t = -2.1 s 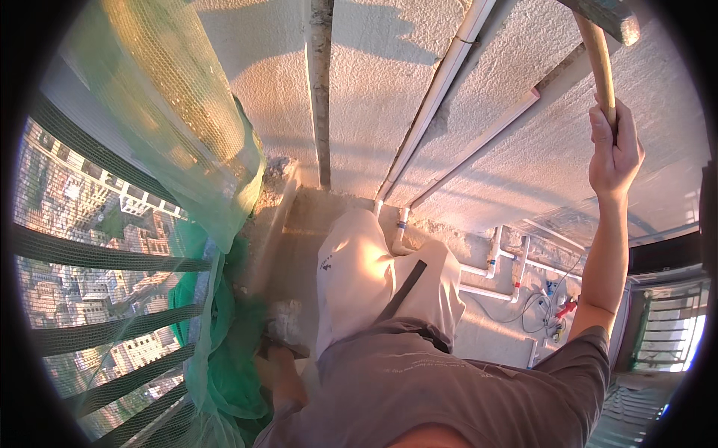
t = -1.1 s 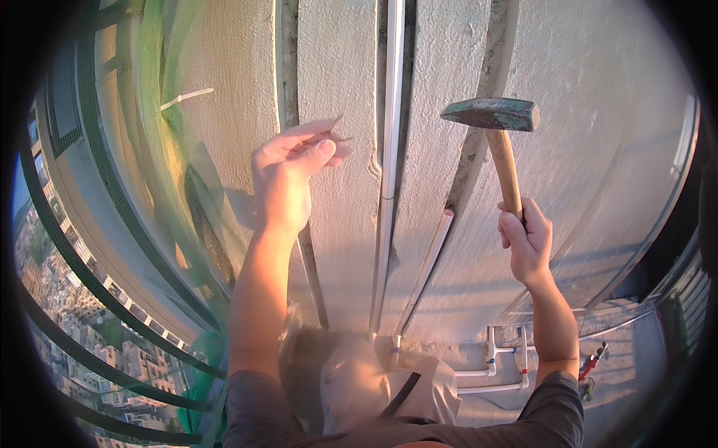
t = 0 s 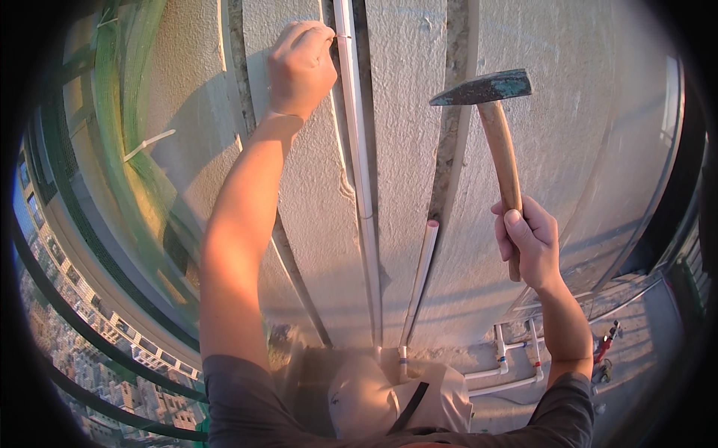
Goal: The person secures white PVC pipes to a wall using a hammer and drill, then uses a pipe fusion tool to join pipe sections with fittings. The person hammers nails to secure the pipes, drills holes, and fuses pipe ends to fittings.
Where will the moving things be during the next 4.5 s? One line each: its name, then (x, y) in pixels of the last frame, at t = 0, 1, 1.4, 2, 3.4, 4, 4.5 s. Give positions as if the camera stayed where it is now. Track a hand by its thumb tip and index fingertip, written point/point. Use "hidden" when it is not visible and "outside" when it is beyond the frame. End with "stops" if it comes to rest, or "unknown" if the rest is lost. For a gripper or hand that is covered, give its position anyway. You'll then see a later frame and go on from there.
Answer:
wooden-handled hammer: (498, 146) (395, 45) (418, 32) (398, 41) (394, 31) (404, 33) (390, 39)
left hand: (325, 35)/(329, 34) (329, 38)/(323, 4) (348, 47)/(325, 15) (354, 62)/(307, 25) (357, 59)/(317, 26) (352, 63)/(314, 32) (358, 65)/(319, 34)
right hand: (513, 209)/(496, 206) (447, 100)/(442, 77) (461, 94)/(458, 70) (462, 88)/(455, 62) (452, 77)/(447, 53) (456, 81)/(452, 57) (444, 78)/(443, 61)

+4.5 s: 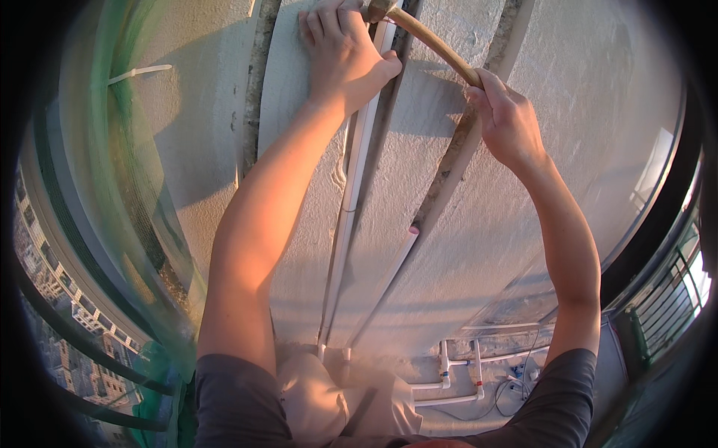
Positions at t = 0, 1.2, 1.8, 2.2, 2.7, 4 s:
wooden-handled hammer: (431, 39) (469, 348) (452, 393) (439, 418) (440, 426) (435, 417)
left hand: (388, 54)/(365, 10) (358, 200)/(411, 162) (320, 241)/(370, 219) (319, 253)/(358, 226) (321, 214)/(362, 194) (322, 300)/(319, 273)
right hand: (471, 93)/(474, 76) (468, 371)/(462, 377) (450, 406)/(446, 415) (437, 428)/(432, 435) (438, 435)/(432, 440) (429, 433)/(430, 437)

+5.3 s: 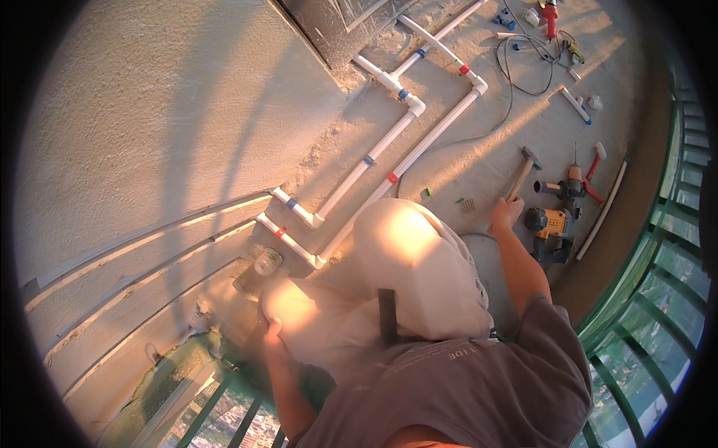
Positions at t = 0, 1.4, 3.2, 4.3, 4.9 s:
left hand: (275, 317)/(264, 298) (305, 300)/(265, 283) (274, 310)/(278, 298) (306, 259)/(296, 255) (308, 264)/(295, 251)
right hand: (500, 198)/(513, 197) (501, 171)/(500, 175) (467, 198)/(468, 199) (573, 187)/(580, 189) (571, 158)/(575, 160)

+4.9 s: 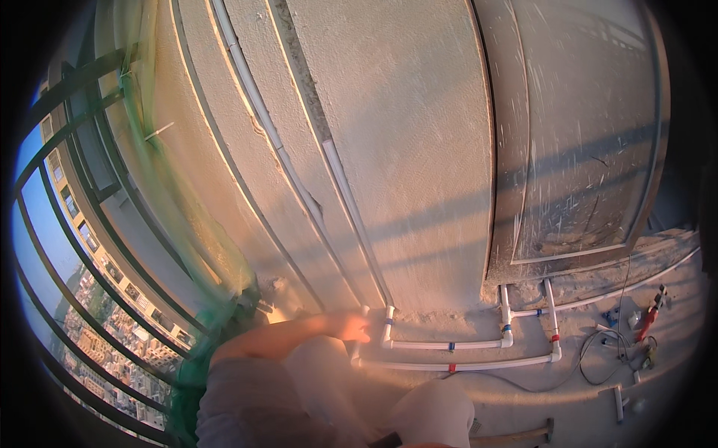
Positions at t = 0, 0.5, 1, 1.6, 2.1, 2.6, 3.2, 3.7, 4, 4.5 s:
white pipe with blue end cap: hidden hidden (316, 6) (373, 83) hidden hidden hidden hidden hidden (670, 122)
left hand: (367, 340)/(368, 331) (385, 345)/(384, 333) (378, 341)/(378, 330) (356, 343)/(357, 333) (299, 364)/(311, 353) (446, 234)/(435, 239) (658, 173)/(652, 181) (684, 165)/(680, 169) (661, 149)/(657, 155) (637, 138)/(639, 138)
right hand: outside (634, 339)/(634, 327) (327, 86)/(335, 92) (356, 135)/(371, 132) unknown

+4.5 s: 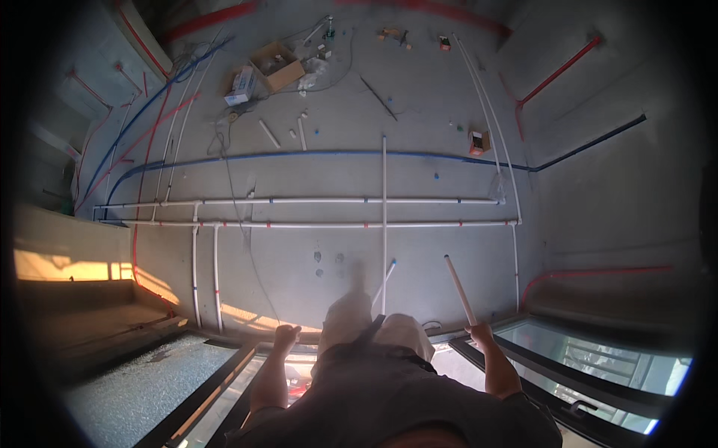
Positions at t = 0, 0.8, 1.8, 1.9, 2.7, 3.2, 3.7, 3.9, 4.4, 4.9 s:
white pipe with blue end cap: (462, 295) (450, 80) (391, 21) (396, 17) (389, 19) (371, 1) outside (350, 4) (336, 41) (344, 34)
white pipe with red stripe: (315, 31) (315, 31) (315, 31) (315, 31) (322, 31) (318, 12) (403, 38) (435, 41) (425, 65) (407, 74)
left hand: (299, 330)/(296, 336) (337, 165)/(331, 171) (310, 39)/(309, 42) (310, 43)/(310, 45) (326, 32)/(325, 33) (324, 17)/(321, 20) (439, 36)/(444, 35) (453, 34)/(457, 33) (442, 34)/(449, 34) (454, 47)/(458, 48)
right hand: (466, 327)/(471, 332) (463, 111)/(462, 113) (418, 35)/(419, 38) (415, 31)/(417, 35) (410, 14)/(414, 19) (398, 12)/(401, 12) (376, 3)/(375, 5) (358, 10)/(360, 11) (349, 44)/(346, 49) (336, 140)/(336, 137)

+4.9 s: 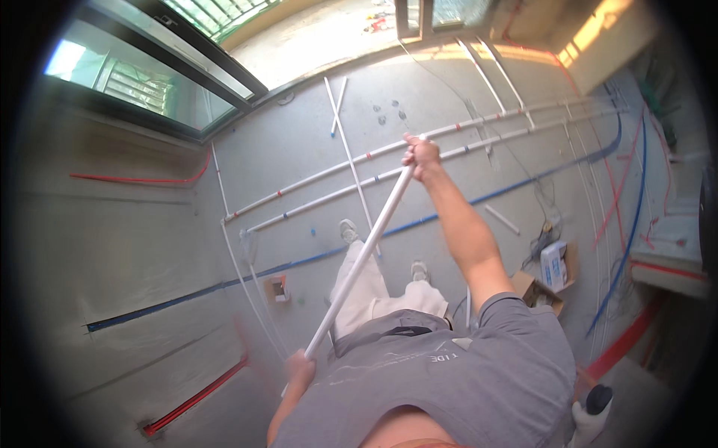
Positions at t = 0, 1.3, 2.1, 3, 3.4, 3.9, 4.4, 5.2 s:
white pipe with red stripe: (360, 260) outside outside outside outside outside outside outside
left hand: (312, 356)/(306, 357) (261, 92)/(266, 99) outside outside outside outside outside outside
right hand: (409, 133)/(411, 138) outside outside outside outside outside outside outside

